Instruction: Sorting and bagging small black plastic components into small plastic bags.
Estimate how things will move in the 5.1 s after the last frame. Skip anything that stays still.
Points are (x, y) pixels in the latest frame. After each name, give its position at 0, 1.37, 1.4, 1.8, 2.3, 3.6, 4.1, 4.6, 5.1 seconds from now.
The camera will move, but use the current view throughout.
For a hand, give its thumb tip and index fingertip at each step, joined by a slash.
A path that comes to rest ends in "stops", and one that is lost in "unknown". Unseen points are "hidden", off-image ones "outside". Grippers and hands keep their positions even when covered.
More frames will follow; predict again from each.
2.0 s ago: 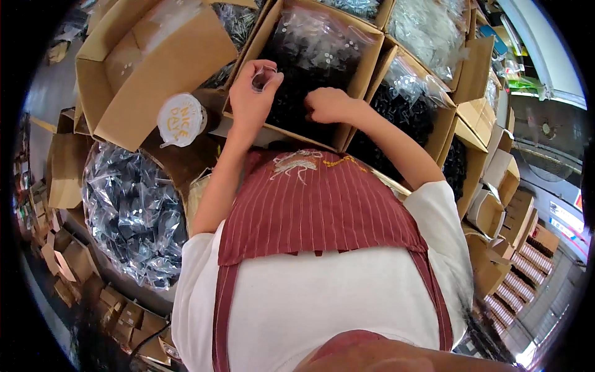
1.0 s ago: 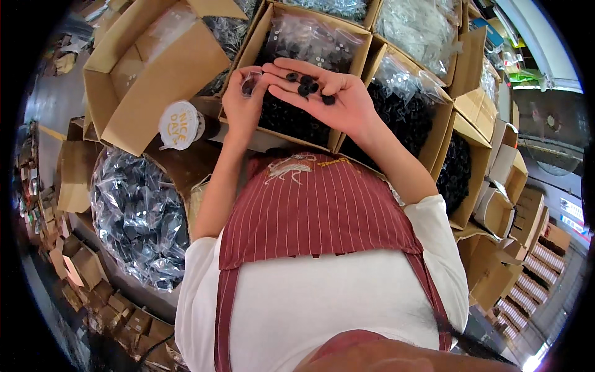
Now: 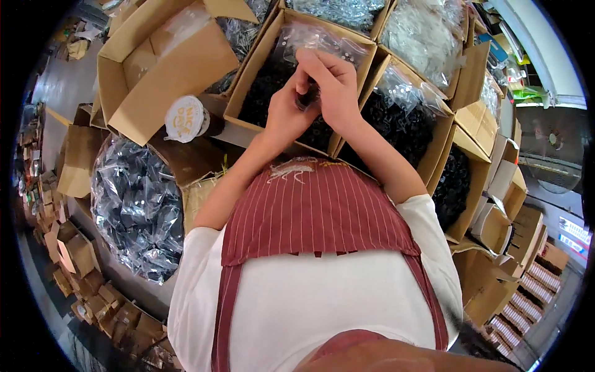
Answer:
small clear zip bag: (308, 97) (286, 45) (285, 45) (284, 44) (289, 43) hidden hidden hidden hidden
small clear zip bag: hidden hidden hidden hidden (164, 41) (296, 151) (286, 133) (272, 117) (260, 119)
left hand: (319, 104)/(312, 82) (189, 33)/(165, 43) (189, 32)/(163, 43) (161, 29)/(157, 32) (170, 24)/(166, 28) (286, 136)/(281, 138) (303, 135)/(282, 129) (277, 124)/(269, 111) (272, 120)/(267, 111)
right hand: (305, 55)/(301, 79) (288, 61)/(276, 51) (284, 71)/(270, 61) (288, 59)/(279, 51) (297, 60)/(288, 49) (315, 149)/(315, 147) (331, 126)/(297, 125) (302, 102)/(299, 90) (295, 108)/(308, 111)

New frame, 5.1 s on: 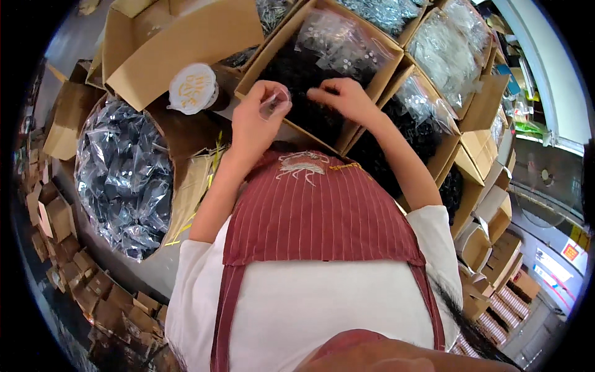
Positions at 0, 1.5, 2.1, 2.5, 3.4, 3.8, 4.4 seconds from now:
small clear zip bag: (274, 101) (286, 95) (332, 92) (335, 95) (328, 83) (327, 96) (285, 81)
left hand: (287, 105)/(282, 94) (297, 100)/(293, 86) (347, 96)/(336, 82) (346, 102)/(348, 80) (338, 92)/(337, 68) (324, 94)/(338, 70) (305, 87)/(296, 71)
right hand: (310, 97)/(321, 102) (342, 84)/(324, 81) (366, 49)/(348, 82) (386, 46)/(370, 83) (352, 83)/(346, 81) (325, 105)/(325, 87) (321, 121)/(328, 112)

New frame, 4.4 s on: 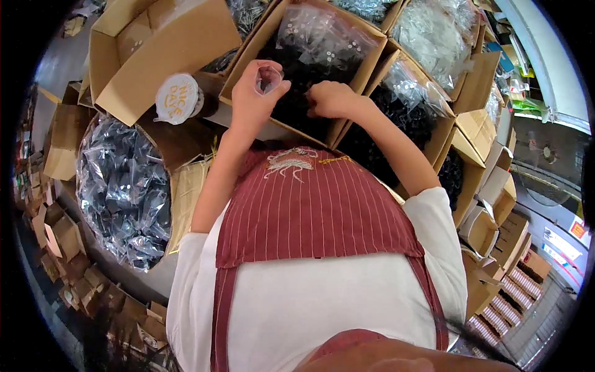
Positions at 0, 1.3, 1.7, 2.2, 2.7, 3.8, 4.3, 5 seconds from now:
small clear zip bag: (268, 80) (317, 77) (283, 61) (292, 77) (332, 60) (323, 57) (293, 20) (293, 21)
left hand: (288, 83)/(278, 68) (331, 86)/(327, 58) (306, 67)/(300, 49) (305, 87)/(305, 65) (317, 88)/(324, 75) (313, 84)/(315, 69) (152, 15)/(137, 9) (160, 0)/(155, 9)
right hand: (311, 116)/(317, 107) (345, 34)/(299, 36) (328, 114)/(327, 107) (321, 83)/(312, 70) (359, 42)/(353, 39) (349, 41)/(343, 35) (292, 35)/(278, 23) (303, 33)/(297, 23)

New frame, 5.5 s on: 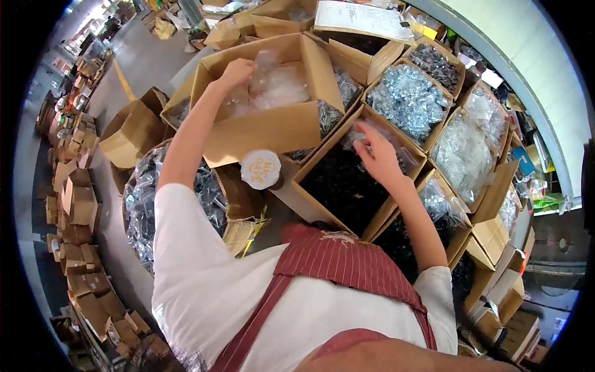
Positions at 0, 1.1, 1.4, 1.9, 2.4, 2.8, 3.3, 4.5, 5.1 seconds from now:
small clear zip bag: (263, 70) (344, 189) (341, 187) (345, 180) (340, 191) (338, 205) (337, 200) (328, 189) (337, 190)
left hand: (257, 69)/(253, 75) (340, 164)/(333, 165) (346, 174)/(335, 174) (351, 193)/(345, 166) (338, 199)/(338, 184) (346, 215)/(341, 194) (348, 208)/(343, 195) (344, 195)/(342, 178) (349, 199)/(347, 179)
right hand: (358, 144)/(358, 128) (353, 183)/(353, 183) (352, 196)/(350, 191) (372, 214)/(353, 196) (358, 199)/(351, 188) (349, 205)/(353, 190) (353, 193)/(357, 195) (392, 191)/(375, 170) (390, 179)/(377, 169)

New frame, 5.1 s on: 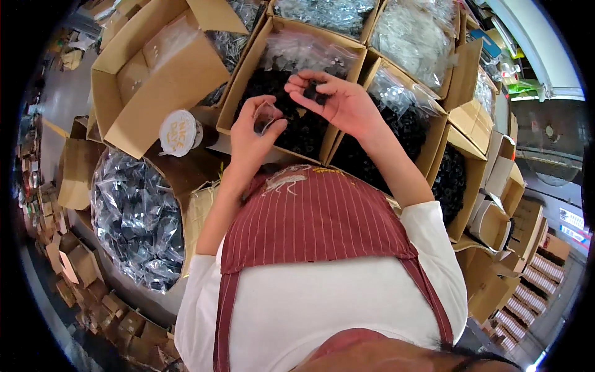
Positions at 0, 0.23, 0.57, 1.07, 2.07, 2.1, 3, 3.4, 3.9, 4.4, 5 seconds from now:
small clear zip bag: (266, 117) (292, 102) (306, 96) (277, 105) (281, 51) (281, 52) hidden hidden hidden hidden hidden
small clear zip bag: hidden hidden hidden hidden hidden hidden (217, 61) (246, 95) (257, 124) (259, 125) (256, 131)
handful of black plastic rings: (314, 92) (315, 79) (305, 91) hidden hidden hidden hidden hidden hidden hidden hidden
left hand: (284, 122)/(273, 100) (306, 112)/(296, 94) (320, 102)/(307, 74) (287, 113)/(291, 84) (182, 44)/(175, 47) (178, 45)/(174, 46) (200, 59)/(209, 47) (229, 119)/(234, 83) (235, 108)/(236, 109) (251, 118)/(240, 119) (257, 128)/(235, 105)
right hand: (322, 81)/(303, 75) (318, 56)/(306, 68) (307, 58)/(295, 84) (298, 100)/(290, 94) (296, 48)/(283, 36) (299, 49)/(285, 39) (228, 38)/(209, 45) (254, 90)/(249, 90) (266, 114)/(263, 113) (281, 123)/(273, 112) (307, 148)/(261, 142)

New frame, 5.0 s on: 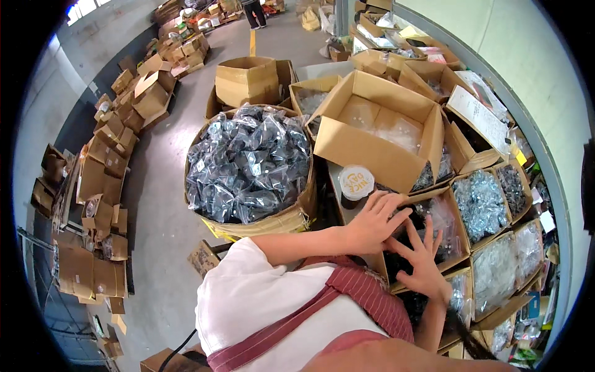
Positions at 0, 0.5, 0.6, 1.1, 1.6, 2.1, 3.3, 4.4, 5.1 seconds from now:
small clear zip bag: (394, 236) (388, 238) (388, 238) (385, 251) (385, 234) (386, 232) (409, 234) (400, 230) (425, 239)
handful of black plastic rings: hidden hidden hidden hidden (425, 248) (427, 260) hidden hidden hidden
left hand: (394, 236)/(405, 214) (382, 242)/(391, 229) (385, 242)/(392, 231) (387, 255)/(392, 246) (393, 244)/(398, 235) (395, 241)/(401, 231) (415, 247)/(419, 231) (405, 242)/(410, 232) (394, 254)/(403, 249)
right hand: (401, 273)/(390, 244) (412, 238)/(407, 234) (412, 236)/(413, 232) (390, 262)/(397, 257) (434, 239)/(423, 236) (445, 248)/(428, 231) (444, 233)/(440, 219) (421, 254)/(427, 247) (442, 236)/(442, 235)

